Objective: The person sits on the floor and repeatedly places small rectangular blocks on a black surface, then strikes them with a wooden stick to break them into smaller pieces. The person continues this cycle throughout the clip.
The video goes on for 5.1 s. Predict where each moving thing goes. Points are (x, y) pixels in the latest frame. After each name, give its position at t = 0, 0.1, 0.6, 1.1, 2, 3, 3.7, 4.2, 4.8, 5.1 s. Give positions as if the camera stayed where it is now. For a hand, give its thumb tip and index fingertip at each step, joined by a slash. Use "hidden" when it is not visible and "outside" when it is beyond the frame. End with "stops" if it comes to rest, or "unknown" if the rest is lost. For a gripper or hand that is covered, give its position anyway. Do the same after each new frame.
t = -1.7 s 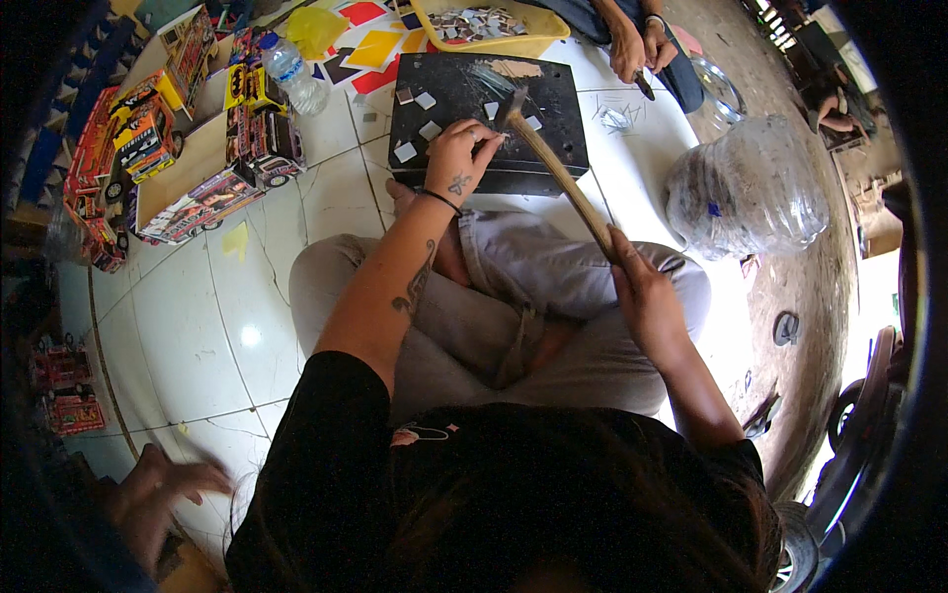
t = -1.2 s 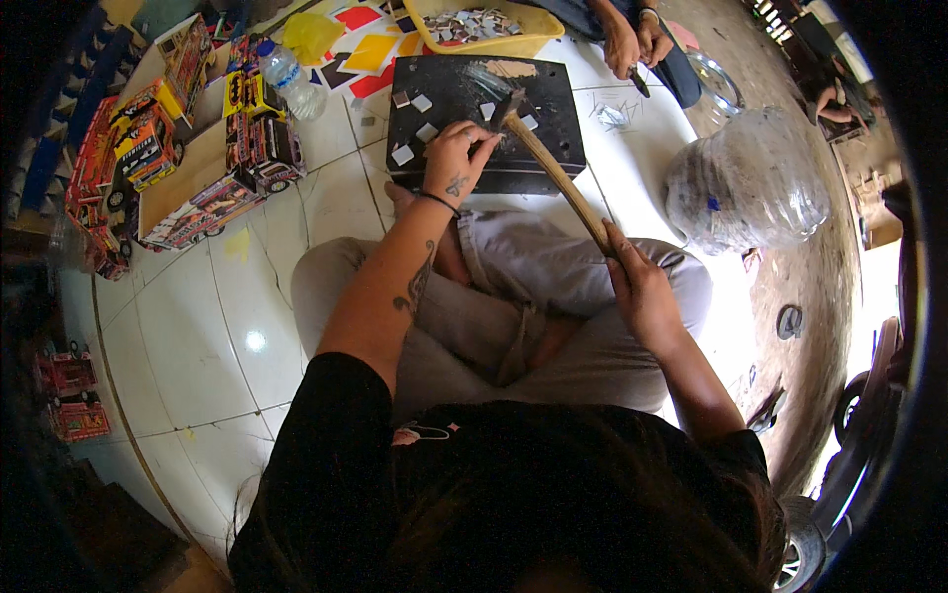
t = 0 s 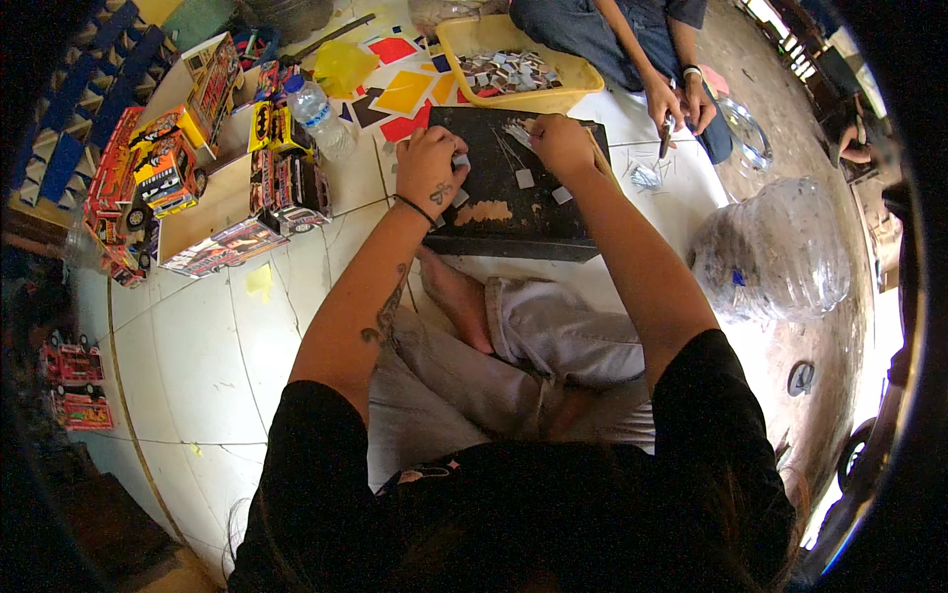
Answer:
wooden-handled hammer: (601, 163) (601, 163) (601, 163) (601, 163) (601, 163) (614, 194) (595, 277) (594, 269) (628, 201) (617, 197)
small grey square block: (461, 159) (464, 159) (524, 213) (524, 213) (523, 211) (527, 210) (528, 208) (531, 211) (523, 215) (523, 118)
left hand: (462, 167)/(459, 150) (471, 166)/(471, 150) (523, 219)/(520, 205) (526, 219)/(521, 209) (524, 218)/(519, 206) (531, 204)/(526, 204) (527, 204)/(521, 203) (529, 205)/(522, 201) (523, 217)/(521, 197) (522, 124)/(508, 106)
right hand: (538, 135)/(541, 136) (545, 133)/(548, 133) (564, 189)/(560, 186) (547, 191)/(545, 188) (539, 203)/(542, 199) (634, 248)/(644, 213) (637, 351)/(641, 307) (640, 350)/(645, 306) (646, 262)/(652, 229) (627, 241)/(642, 201)

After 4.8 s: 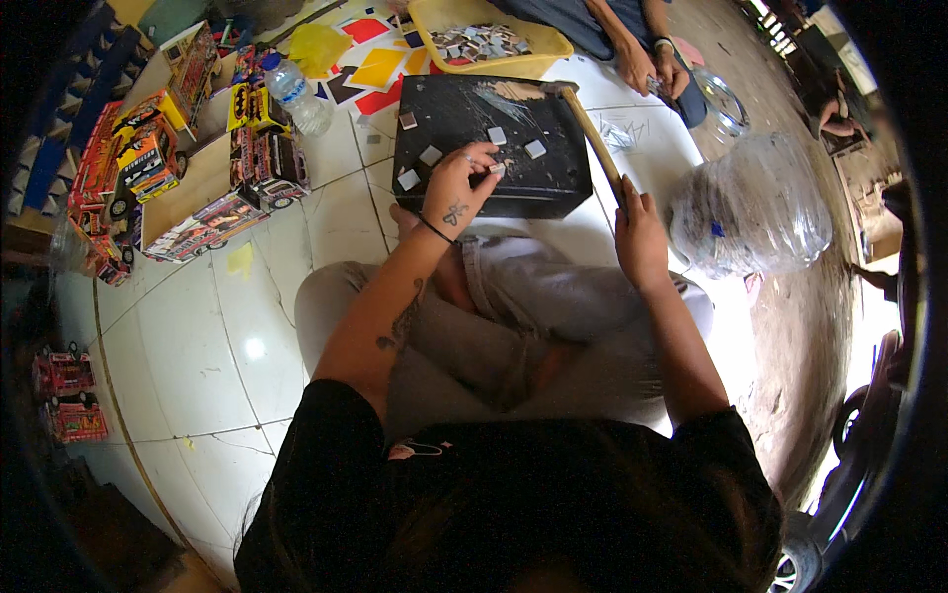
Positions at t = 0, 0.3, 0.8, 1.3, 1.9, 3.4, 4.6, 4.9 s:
wooden-handled hammer: (598, 148) (586, 144) (580, 140) (580, 140) (580, 140) (580, 140) (580, 182) (563, 197)
small grey square block: (496, 168) (493, 79) hidden hidden hidden hidden hidden hidden
small brownish square block: (407, 120) (407, 119) (407, 118) (495, 156) (498, 172) (499, 171) (503, 165) (504, 164)
left hand: (497, 174)/(494, 155) (493, 86)/(479, 71) (415, 126)/(402, 107) (500, 166)/(496, 151) (502, 180)/(493, 170) (500, 181)/(491, 172) (506, 167)/(498, 169) (503, 167)/(495, 167)
right hand: (623, 214)/(627, 182) (602, 193)/(614, 153) (513, 108)/(514, 105) (526, 120)/(526, 115) (513, 161)/(516, 158) (513, 163)/(517, 160) (617, 273)/(620, 231) (617, 298)/(618, 248)

